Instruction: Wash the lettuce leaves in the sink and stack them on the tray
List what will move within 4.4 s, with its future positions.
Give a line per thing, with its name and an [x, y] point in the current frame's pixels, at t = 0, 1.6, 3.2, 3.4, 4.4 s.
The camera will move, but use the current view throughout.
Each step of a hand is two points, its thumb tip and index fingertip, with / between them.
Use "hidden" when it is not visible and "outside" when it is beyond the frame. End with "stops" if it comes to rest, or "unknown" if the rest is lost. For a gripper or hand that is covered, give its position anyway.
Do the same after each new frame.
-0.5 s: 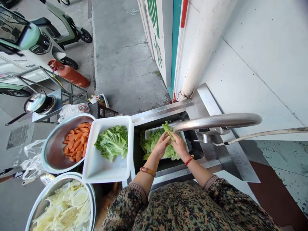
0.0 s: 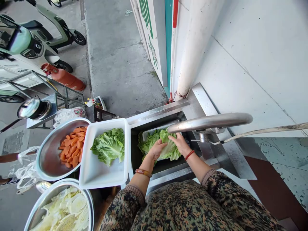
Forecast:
green lettuce leaf: [168, 144] [110, 149] stops
left hand: [170, 143]/[168, 140] [145, 153]/[143, 149] [167, 140]/[163, 133] [165, 140]/[160, 133] [164, 145]/[157, 136]

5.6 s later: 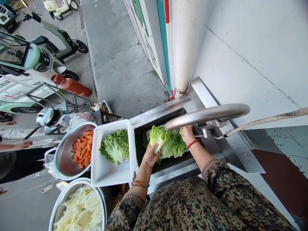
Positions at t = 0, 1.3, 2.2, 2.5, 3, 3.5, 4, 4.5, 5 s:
small head of lettuce: [158, 137] [165, 129] [162, 130] [161, 130] [166, 132] [173, 129] [174, 129] [167, 133] [170, 132]
left hand: [159, 144]/[156, 138] [169, 132]/[166, 128] [166, 134]/[163, 128] [166, 135]/[161, 129] [167, 134]/[165, 131] [174, 136]/[169, 133] [173, 136]/[169, 137] [168, 138]/[165, 136] [174, 137]/[167, 134]
right hand: [181, 121]/[183, 127] [176, 132]/[175, 134] unknown

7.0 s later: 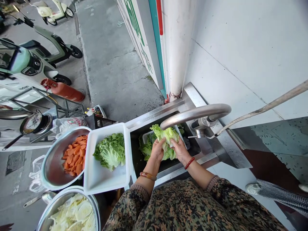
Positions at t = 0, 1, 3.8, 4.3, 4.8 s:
small head of lettuce: [165, 135] [166, 135] [100, 157] stops
left hand: [167, 138]/[164, 136] [166, 141]/[163, 140] [159, 141]/[156, 135] [170, 142]/[169, 133] [167, 146]/[166, 142]
right hand: [170, 139]/[171, 135] [173, 137]/[173, 133] [170, 138]/[169, 135] [170, 138]/[167, 137] [163, 139]/[164, 141]

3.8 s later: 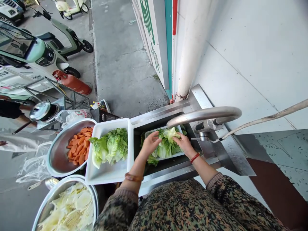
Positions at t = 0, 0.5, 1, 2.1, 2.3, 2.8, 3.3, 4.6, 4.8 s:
pale lettuce heart: [171, 134] [170, 134] [171, 133] [162, 132] [165, 132] [163, 128] [166, 132] hidden hidden
left hand: [162, 139]/[158, 133] [173, 141]/[172, 133] [169, 145]/[168, 141] [168, 133]/[167, 131] [170, 131]/[170, 129] [170, 127]/[168, 127] [171, 128]/[170, 128] [127, 149]/[133, 144] [147, 148]/[150, 145]
right hand: [173, 137]/[172, 134] [172, 137]/[170, 136] [166, 137]/[167, 140] [174, 132]/[174, 133] [172, 134]/[170, 133] [174, 133]/[173, 128] [171, 136]/[171, 129] [173, 138]/[170, 133] [169, 139]/[167, 133]

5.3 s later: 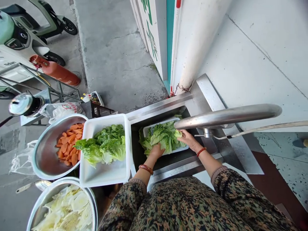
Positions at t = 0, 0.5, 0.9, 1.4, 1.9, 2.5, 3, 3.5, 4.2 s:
bunch of loose lettuce leaves: [178, 135] [181, 138] [178, 137] [178, 136] [166, 134] [168, 135] [168, 136] [173, 132] [179, 140]
left hand: [165, 150]/[163, 147] [160, 144]/[158, 147] [165, 143]/[163, 140] [169, 134]/[166, 134] [170, 135]/[166, 134] [172, 134]/[167, 133] [170, 133]/[166, 133] [177, 140]/[175, 135] [155, 143]/[156, 141]
right hand: [178, 138]/[176, 132] [183, 139]/[183, 133] [181, 132]/[179, 133] [179, 136]/[179, 128] [173, 134]/[170, 133] [171, 142]/[171, 137] [168, 145]/[169, 149] [171, 137]/[171, 135] [177, 137]/[179, 136]

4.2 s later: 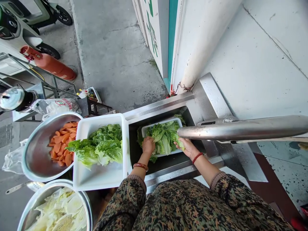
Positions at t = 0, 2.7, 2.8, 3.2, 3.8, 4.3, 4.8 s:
bunch of loose lettuce leaves: [179, 141] [178, 138] [179, 138] [181, 137] [175, 132] [170, 131] [171, 131]
left hand: [154, 143]/[155, 142] [151, 147]/[150, 150] [150, 147]/[148, 151] [153, 144]/[150, 144] [177, 139]/[176, 131] [160, 148]/[161, 144] [159, 149]/[159, 147]
right hand: [177, 139]/[178, 138] [176, 141]/[177, 138] [176, 141]/[178, 138] [178, 140]/[178, 136] [174, 135]/[172, 131] [171, 133]/[171, 130] [175, 139]/[173, 132]

